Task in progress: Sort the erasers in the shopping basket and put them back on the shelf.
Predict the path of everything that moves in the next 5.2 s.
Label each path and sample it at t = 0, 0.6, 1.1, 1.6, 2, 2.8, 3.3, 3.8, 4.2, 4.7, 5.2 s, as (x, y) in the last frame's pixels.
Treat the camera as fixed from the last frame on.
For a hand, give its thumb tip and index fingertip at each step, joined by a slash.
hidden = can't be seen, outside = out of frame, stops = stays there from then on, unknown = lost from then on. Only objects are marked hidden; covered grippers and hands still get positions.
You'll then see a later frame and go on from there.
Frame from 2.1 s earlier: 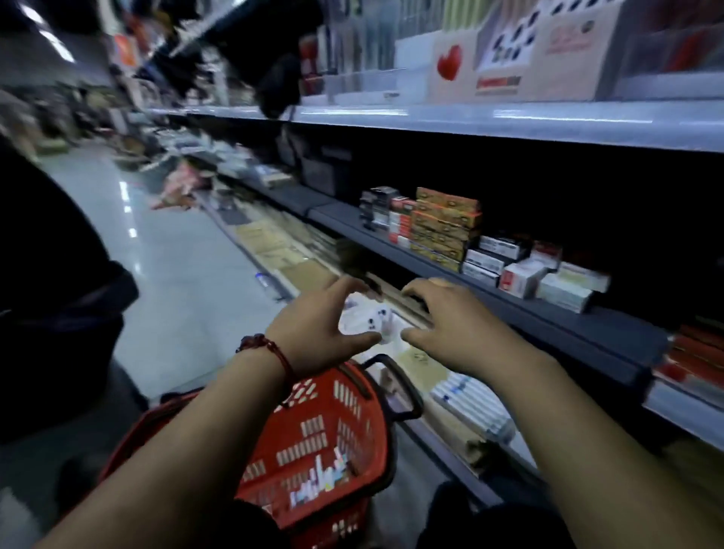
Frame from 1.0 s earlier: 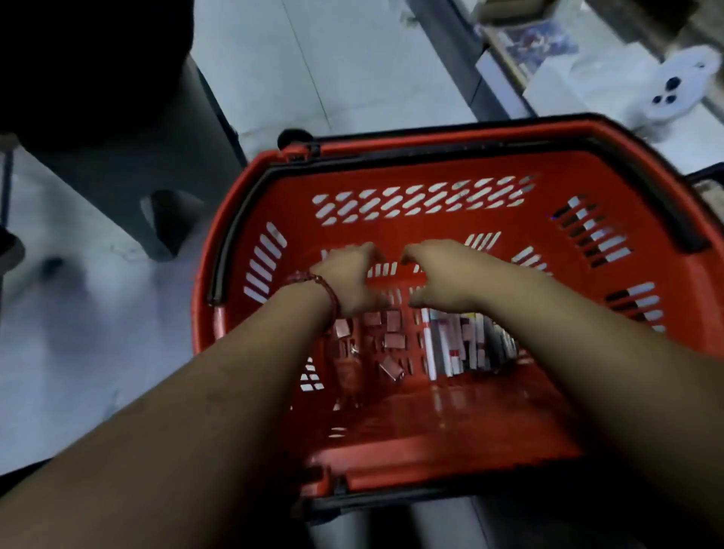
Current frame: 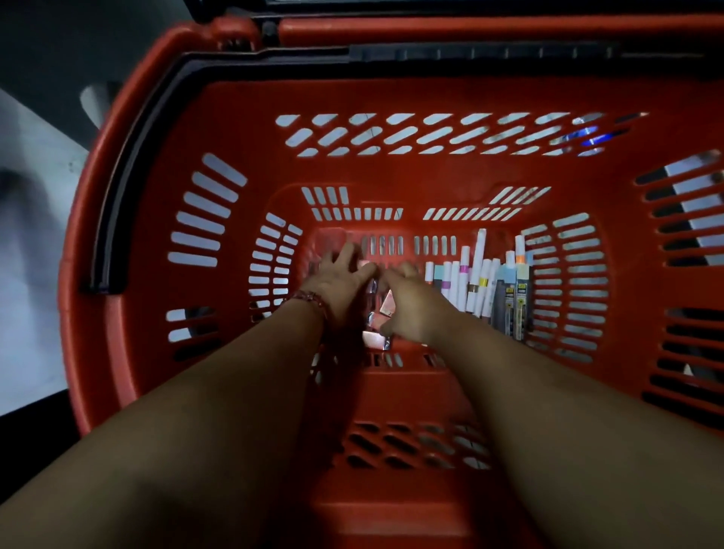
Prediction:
bunch of red erasers: (374, 303) (360, 311) (352, 307) (372, 311) (370, 291) (348, 253) (335, 245) (338, 244) (355, 232) (461, 208) hidden
left hand: (358, 315)/(374, 266) (372, 277)/(354, 266) (362, 275)/(354, 264) (383, 303)/(363, 281) (358, 291)/(372, 288) (354, 236)/(376, 246) (342, 218)/(367, 227) (344, 205)/(369, 218) (368, 206)/(382, 211) (472, 158)/(465, 144) unknown
right hand: (384, 328)/(380, 280) (376, 346)/(367, 309) (366, 349)/(361, 340) (383, 331)/(384, 319) (378, 309)/(378, 307) (348, 255)/(338, 241) (340, 231)/(328, 217) (355, 224)/(342, 208) (377, 202)/(377, 188) (516, 198)/(525, 128) unknown

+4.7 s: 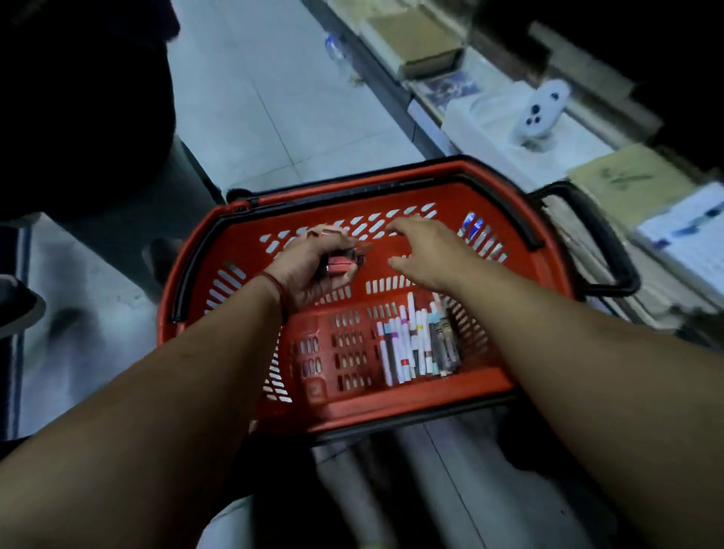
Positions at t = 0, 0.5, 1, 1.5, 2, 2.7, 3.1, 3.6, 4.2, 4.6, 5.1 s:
bunch of red erasers: (338, 259) outside hidden hidden hidden outside outside outside outside outside outside
left hand: (355, 243)/(349, 237) outside unknown
right hand: (389, 259)/(389, 227) outside unknown

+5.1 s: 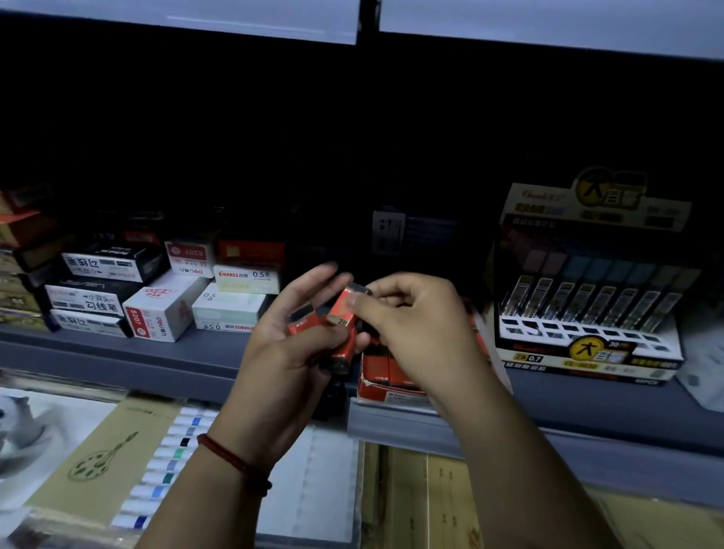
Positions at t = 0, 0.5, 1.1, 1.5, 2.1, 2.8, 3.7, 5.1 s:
bunch of red erasers: (322, 336) (321, 331) (314, 320) (324, 373) (284, 340) (282, 336) (283, 310) hidden
red eraser: (346, 306) (443, 301) (447, 316) (382, 307) (382, 307) (382, 307) hidden hidden
red eraser: hidden hidden hidden (330, 329) (336, 300) (409, 303) hidden hidden
red eraser: hidden hidden hidden hidden hidden hidden (272, 295) (306, 318)
red eraser display box: (407, 368) (407, 368) (407, 368) (428, 363) (366, 351) (325, 362) stops
left hand: (347, 332)/(340, 269) (349, 335)/(329, 278) (335, 308)/(332, 290) (335, 328)/(339, 299) (332, 312)/(343, 295) (286, 276)/(298, 273) (296, 305)/(282, 259) (230, 309)/(226, 280)
right hand: (353, 294)/(357, 301) (465, 289)/(464, 312) (472, 301)/(465, 303) (494, 350)/(518, 374) (420, 331)/(415, 349) (428, 288)/(431, 318) (375, 281)/(367, 261) (317, 310)/(324, 314)

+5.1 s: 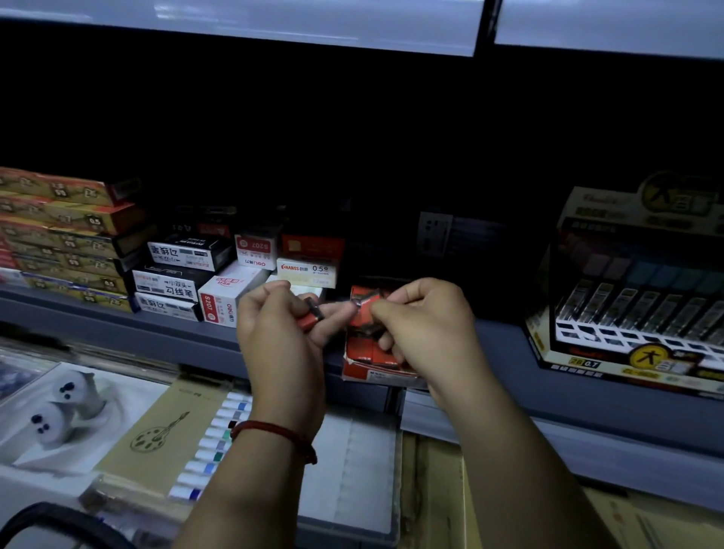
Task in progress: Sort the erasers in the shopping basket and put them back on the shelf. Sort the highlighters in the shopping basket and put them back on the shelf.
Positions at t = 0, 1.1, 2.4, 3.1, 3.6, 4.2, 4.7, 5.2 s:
red eraser: (309, 316) (401, 309) hidden hidden hidden hidden hidden hidden
left hand: (298, 300)/(294, 272) (332, 298)/(334, 274) (302, 484)/(268, 361) unknown
right hand: (375, 305)/(382, 309) (414, 291)/(406, 291) (327, 417)/(323, 340) unknown

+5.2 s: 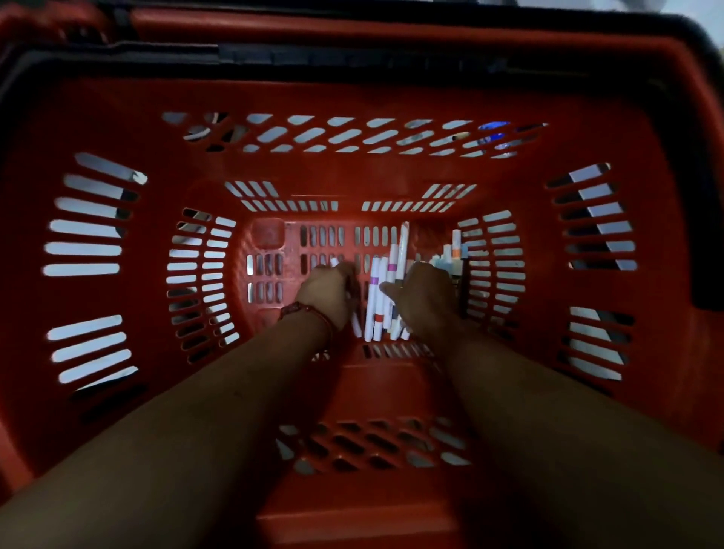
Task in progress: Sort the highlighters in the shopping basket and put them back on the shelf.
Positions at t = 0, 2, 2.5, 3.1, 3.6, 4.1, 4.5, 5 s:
bunch of white highlighters: (380, 297) (288, 274) (255, 259) (268, 289) stops
white highlighter: hidden hidden (344, 298) (328, 278) stops
bunch of pastel-capped lead cases: (449, 272) (449, 272) (449, 272) (415, 295) (408, 294) (406, 295) (400, 296) (393, 295)
left hand: (348, 292)/(349, 282) (365, 284)/(363, 267) (324, 304)/(309, 288) (386, 332)/(413, 290) (392, 300)/(369, 270) (397, 307)/(380, 302) (396, 310)/(373, 293) (388, 307)/(360, 285)
right hand: (377, 281)/(398, 288) (391, 284)/(394, 299) (346, 301)/(356, 311) (433, 268)/(457, 244) (414, 289)/(424, 304) (414, 296)/(431, 283) (396, 298)/(409, 300) (407, 288)/(403, 283)

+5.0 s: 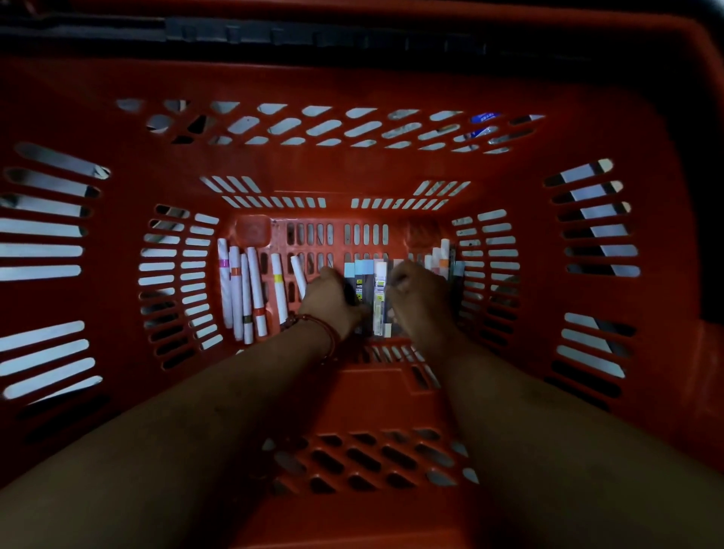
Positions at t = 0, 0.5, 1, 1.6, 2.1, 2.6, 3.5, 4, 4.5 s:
bunch of pastel-capped lead cases: (371, 294) (370, 296) (371, 294) (381, 298) (380, 296) (371, 299) (378, 287) (370, 283) (377, 277)
yellow-capped lead case: hidden (392, 299) (388, 295) (407, 298) (404, 294) hidden hidden hidden hidden
blue-capped lead case: hidden hidden (417, 325) (417, 325) (413, 321) (386, 277) (379, 324) hidden hidden
left hand: (370, 307)/(341, 285) (370, 304)/(340, 282) (359, 297)/(340, 287) (370, 292)/(350, 300) (367, 301)/(345, 277) (351, 285)/(349, 290) (359, 310)/(345, 281) (375, 287)/(345, 283) (382, 321)/(342, 276)
right hand: (388, 287)/(384, 281) (388, 298)/(384, 267) (408, 260)/(405, 267) (408, 291)/(409, 250) (418, 270)/(417, 262) (403, 291)/(406, 290) (399, 291)/(403, 302) (375, 300)/(382, 304) (391, 304)/(384, 306)

